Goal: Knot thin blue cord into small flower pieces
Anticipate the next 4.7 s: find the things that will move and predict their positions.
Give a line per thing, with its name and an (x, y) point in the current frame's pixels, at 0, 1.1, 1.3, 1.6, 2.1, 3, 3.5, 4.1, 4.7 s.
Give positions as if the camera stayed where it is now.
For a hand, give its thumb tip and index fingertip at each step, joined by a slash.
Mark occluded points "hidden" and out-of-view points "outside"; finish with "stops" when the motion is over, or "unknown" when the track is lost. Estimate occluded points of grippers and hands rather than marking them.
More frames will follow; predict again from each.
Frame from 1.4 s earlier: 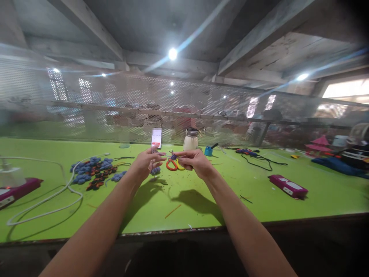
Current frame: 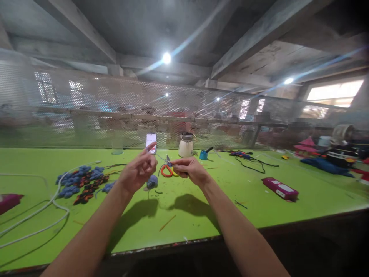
small blue cord flower piece: (170, 164) (164, 168) (166, 168) (165, 166) (164, 168) (162, 170) (165, 164) (164, 163) (163, 162)
thin crochet hook: (174, 165) (170, 169) (172, 172) (171, 171) (170, 170) (169, 171) (170, 166) (170, 165) (171, 163)
left hand: (153, 156)/(157, 149) (167, 170)/(158, 149) (167, 170)/(160, 152) (166, 169)/(160, 152) (166, 169)/(159, 152) (163, 173)/(163, 152) (165, 166)/(161, 150) (162, 166)/(160, 149) (161, 164)/(158, 146)
right hand: (174, 169)/(169, 163) (168, 171)/(163, 166) (168, 169)/(165, 164) (169, 169)/(165, 164) (167, 170)/(162, 165) (166, 174)/(163, 170) (168, 167)/(164, 160) (169, 167)/(164, 160) (171, 166)/(167, 162)

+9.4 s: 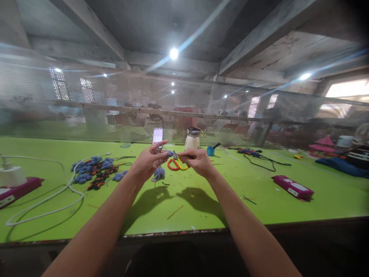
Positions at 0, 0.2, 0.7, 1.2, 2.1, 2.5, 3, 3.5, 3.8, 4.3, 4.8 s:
left hand: (169, 153)/(169, 142) (170, 154)/(169, 141) (170, 154)/(169, 140) (170, 155)/(169, 141) (172, 157)/(170, 143) (173, 158)/(173, 149) (175, 159)/(175, 147) (173, 158)/(171, 145) (173, 159)/(172, 145) (173, 163)/(174, 149) (175, 163)/(179, 153)

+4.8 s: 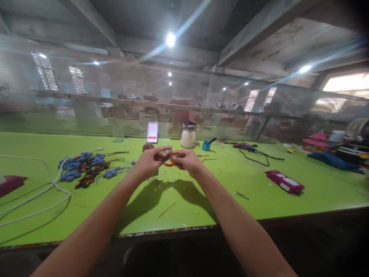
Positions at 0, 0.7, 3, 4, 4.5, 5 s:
small blue cord flower piece: (165, 156) (167, 151) (177, 147) (166, 153) (165, 158) (167, 156)
thin crochet hook: (172, 157) (172, 153) (184, 148) (173, 153) stops
left hand: (168, 160)/(172, 149) (165, 156)/(159, 139) (153, 147)/(148, 154) (156, 149)/(160, 142) (168, 157)/(167, 149) (169, 158)/(165, 146)
right hand: (171, 159)/(167, 154) (171, 154)/(167, 144) (181, 150)/(178, 144) (169, 155)/(164, 150) (167, 159)/(163, 154) (169, 157)/(165, 152)

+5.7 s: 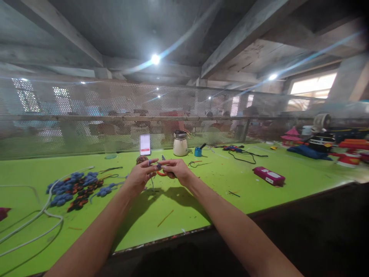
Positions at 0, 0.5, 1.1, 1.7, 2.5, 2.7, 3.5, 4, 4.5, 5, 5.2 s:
thin crochet hook: (165, 168) (165, 169) (165, 171) (163, 170) (163, 169) (165, 171) (165, 172) (165, 171) (162, 167) (162, 160) (164, 163)

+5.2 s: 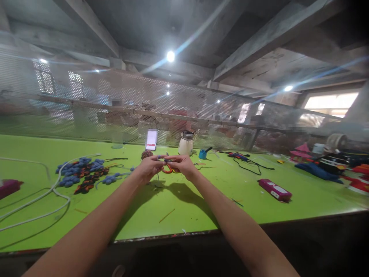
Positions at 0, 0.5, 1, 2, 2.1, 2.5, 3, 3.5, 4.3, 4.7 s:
small blue cord flower piece: (165, 161) (166, 160) (166, 160) (165, 160) (165, 160) (163, 163) (164, 166) stops
thin crochet hook: (171, 161) (172, 165) (172, 166) (172, 167) (172, 167) (170, 163) (171, 167) (173, 168) stops
left hand: (167, 164)/(167, 157) (165, 165)/(165, 155) (165, 163)/(164, 154) (166, 162)/(165, 155) (165, 162)/(165, 155) (165, 165)/(164, 156) (167, 170)/(169, 161) (166, 171)/(170, 165) stops
right hand: (167, 164)/(163, 159) (168, 164)/(166, 158) (168, 163)/(166, 157) (168, 164)/(165, 158) (168, 165)/(165, 158) (169, 168)/(164, 163) (175, 170)/(166, 167) stops

